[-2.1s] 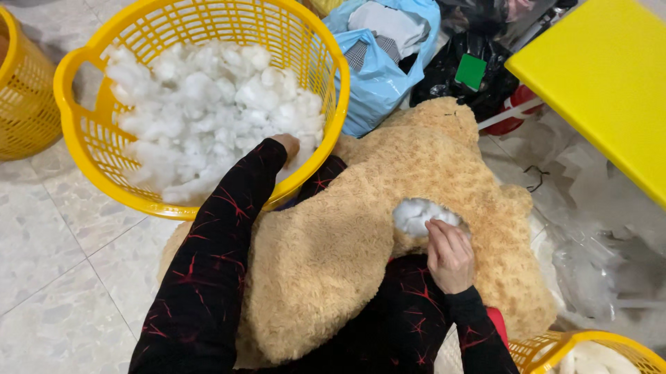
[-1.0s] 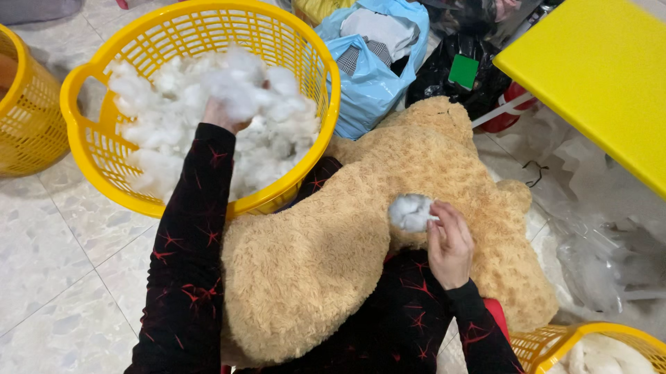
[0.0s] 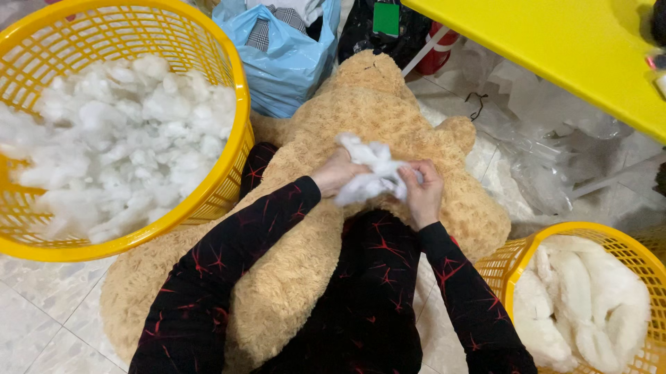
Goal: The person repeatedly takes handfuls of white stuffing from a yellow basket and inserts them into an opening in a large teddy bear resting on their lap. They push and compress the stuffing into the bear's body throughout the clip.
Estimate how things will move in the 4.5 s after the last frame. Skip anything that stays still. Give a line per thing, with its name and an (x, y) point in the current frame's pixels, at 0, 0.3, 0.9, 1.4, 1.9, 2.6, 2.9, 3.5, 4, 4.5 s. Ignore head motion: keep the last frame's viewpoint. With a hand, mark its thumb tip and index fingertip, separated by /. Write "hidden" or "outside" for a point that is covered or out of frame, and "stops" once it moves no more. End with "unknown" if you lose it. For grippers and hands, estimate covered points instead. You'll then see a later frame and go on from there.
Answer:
handful of white stuffing: (373, 171) (332, 135) (395, 166) (400, 175) (436, 164) (386, 168) (384, 156) (342, 125) (346, 128) (355, 152)
left hand: (371, 172)/(372, 156) (339, 129)/(342, 119) (406, 166)/(411, 153) (387, 155)/(392, 144) (362, 194)/(367, 176) (392, 183)/(390, 134) (373, 174)/(374, 138) (338, 122)/(344, 109) (342, 139)/(334, 106) (353, 171)/(356, 158)
right hand: (401, 171)/(404, 170) (373, 183)/(379, 169) (399, 164)/(399, 151) (399, 163)/(402, 150) (453, 142)/(455, 139) (428, 140)/(384, 138) (399, 151)/(396, 136) (362, 185)/(362, 179) (362, 194)/(358, 179) (401, 167)/(399, 164)

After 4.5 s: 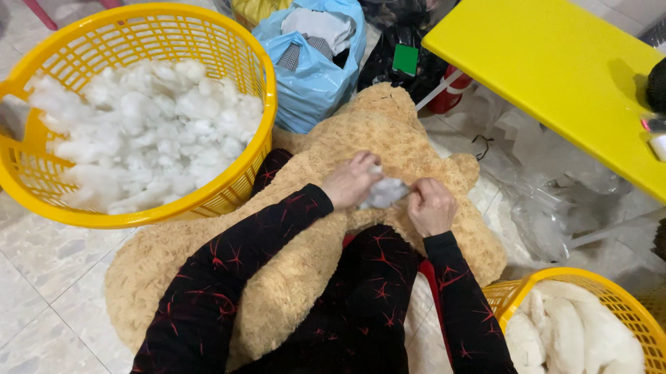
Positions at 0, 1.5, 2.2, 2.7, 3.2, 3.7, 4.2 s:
handful of white stuffing: hidden hidden (232, 75) (426, 183) (390, 199) (377, 198) hidden
left hand: (373, 192)/(376, 181) (218, 114)/(221, 113) (233, 78)/(240, 68) (419, 193)/(426, 171) (369, 203)/(383, 186) (374, 214)/(368, 199) (289, 129)/(296, 120)
right hand: (418, 195)/(416, 192) (270, 180)/(263, 160) (279, 150)/(296, 104) (420, 201)/(444, 170) (406, 228)/(401, 198) (387, 199)/(396, 199) (347, 186)/(346, 166)

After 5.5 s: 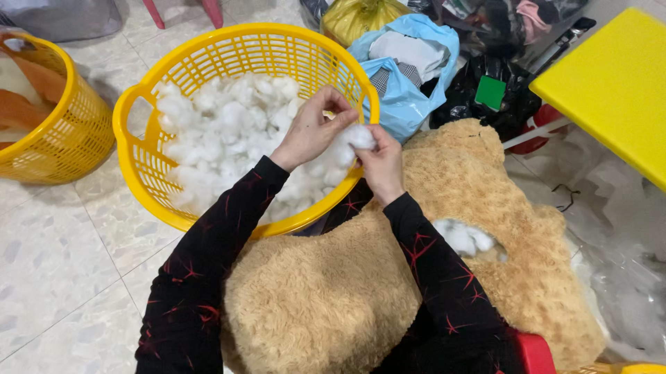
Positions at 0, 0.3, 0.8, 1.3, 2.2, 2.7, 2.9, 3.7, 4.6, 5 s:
handful of white stuffing: (352, 140) (414, 154) (492, 217) (459, 227) (456, 235) hidden hidden hidden hidden hidden
handful of white stuffing: hidden hidden hidden hidden hidden hidden hidden (339, 111) (494, 237) (462, 231)
left hand: (354, 116)/(345, 108) (415, 170)/(416, 138) (437, 201)/(435, 199) (444, 221)/(455, 208) (435, 246)/(434, 237) (363, 136)/(368, 125) (316, 135)/(324, 125) (323, 106)/(328, 107) (465, 230)/(474, 229) (423, 210)/(420, 217)
right hand: (351, 144)/(352, 130) (424, 158)/(428, 140) (541, 231)/(545, 226) (462, 256)/(468, 245) (470, 255)/(469, 241) (484, 246)/(489, 232) (445, 231)/(452, 215) (427, 215)/(434, 197) (529, 245)/(529, 240) (498, 248)/(508, 244)

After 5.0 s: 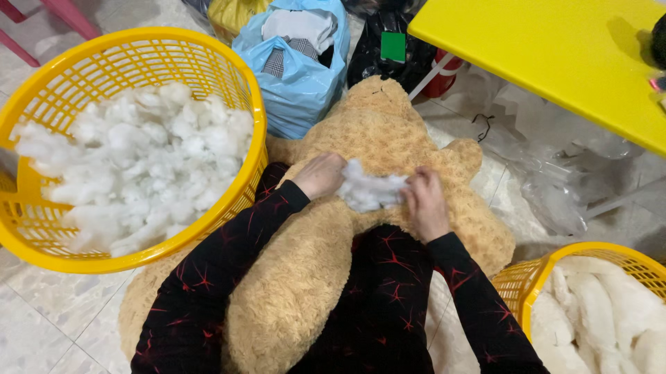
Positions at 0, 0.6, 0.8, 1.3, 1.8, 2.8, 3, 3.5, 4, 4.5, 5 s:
handful of white stuffing: (371, 184) (365, 178) (375, 185) (385, 179) (369, 190) hidden hidden hidden hidden hidden hidden
handful of white stuffing: hidden hidden hidden hidden hidden hidden hidden (217, 103) (367, 154) (428, 185) (379, 188)
left hand: (333, 175)/(335, 183) (353, 177)/(350, 158) (355, 194)/(361, 174) (347, 175)/(350, 173) (352, 220)/(344, 200) (222, 135)/(227, 131) (226, 146)/(234, 125) (212, 110)/(215, 105) (361, 155)/(366, 131) (379, 182)/(386, 180) (360, 226)/(361, 199)
right hand: (405, 189)/(411, 184) (385, 212)/(390, 199) (405, 191)/(405, 181) (422, 178)/(422, 174) (361, 217)/(372, 188) (353, 201)/(351, 177) (353, 200)/(352, 173) (351, 191)/(352, 162) (382, 155)/(384, 140) (472, 177)/(471, 176) (390, 214)/(387, 196)

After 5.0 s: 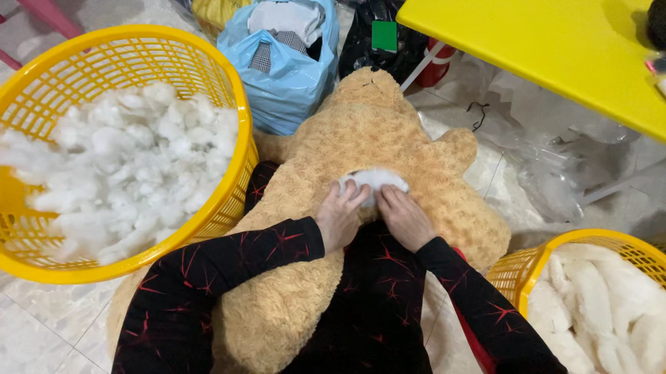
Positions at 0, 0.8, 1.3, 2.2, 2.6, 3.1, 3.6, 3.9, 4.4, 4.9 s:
handful of white stuffing: hidden hidden hidden (242, 126) (203, 107) (382, 155) (364, 189) (371, 188) hidden hidden
left hand: (356, 223)/(356, 196) (369, 215)/(368, 199) (213, 134)/(217, 123) (242, 137)/(241, 132) (200, 116)/(209, 109) (360, 166)/(359, 159) (358, 217)/(359, 203) (359, 208)/(361, 203) (136, 171)/(102, 154) (197, 166)/(199, 152)
right hand: (385, 210)/(381, 192) (386, 201)/(374, 188) (378, 205)/(365, 193) (256, 178)/(250, 149) (261, 168)/(260, 139) (393, 157)/(387, 147) (379, 207)/(373, 185) (389, 199)/(385, 188) (248, 207)/(236, 184) (231, 187)/(224, 159)

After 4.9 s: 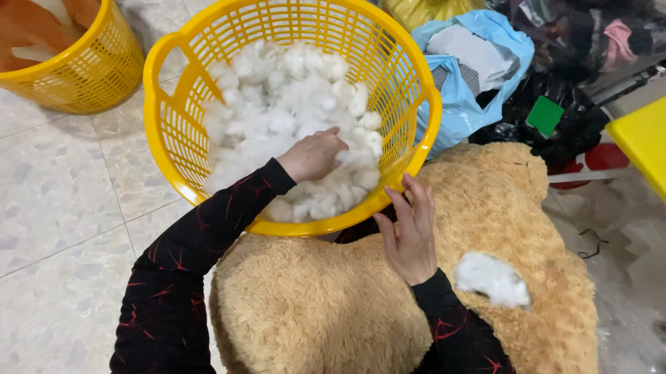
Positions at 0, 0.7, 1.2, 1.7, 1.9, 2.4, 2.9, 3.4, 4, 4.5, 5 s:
handful of white stuffing: (352, 159) (424, 199) (477, 288) hidden hidden hidden hidden hidden hidden hidden hidden
handful of white stuffing: hidden hidden hidden hidden hidden (369, 121) (365, 121) (382, 138) (296, 94) (470, 151) (485, 274)
left hand: (335, 161)/(342, 149) (426, 214)/(427, 177) (439, 365)/(436, 329) (447, 338)/(448, 321) (399, 181)/(399, 175) (358, 130)/(363, 127) (349, 119)/(342, 107) (386, 139)/(388, 108) (309, 86)/(310, 83) (479, 165)/(473, 151) (468, 295)/(476, 283)
right hand: (378, 216)/(390, 188) (426, 225)/(451, 190) (487, 311)/(486, 297) (449, 315)/(456, 303) (467, 309)/(478, 301) (460, 286)/(471, 254) (440, 255)/(451, 231) (381, 158)/(404, 122) (382, 169)/(400, 135) (523, 233)/(540, 229) (467, 305)/(468, 302)

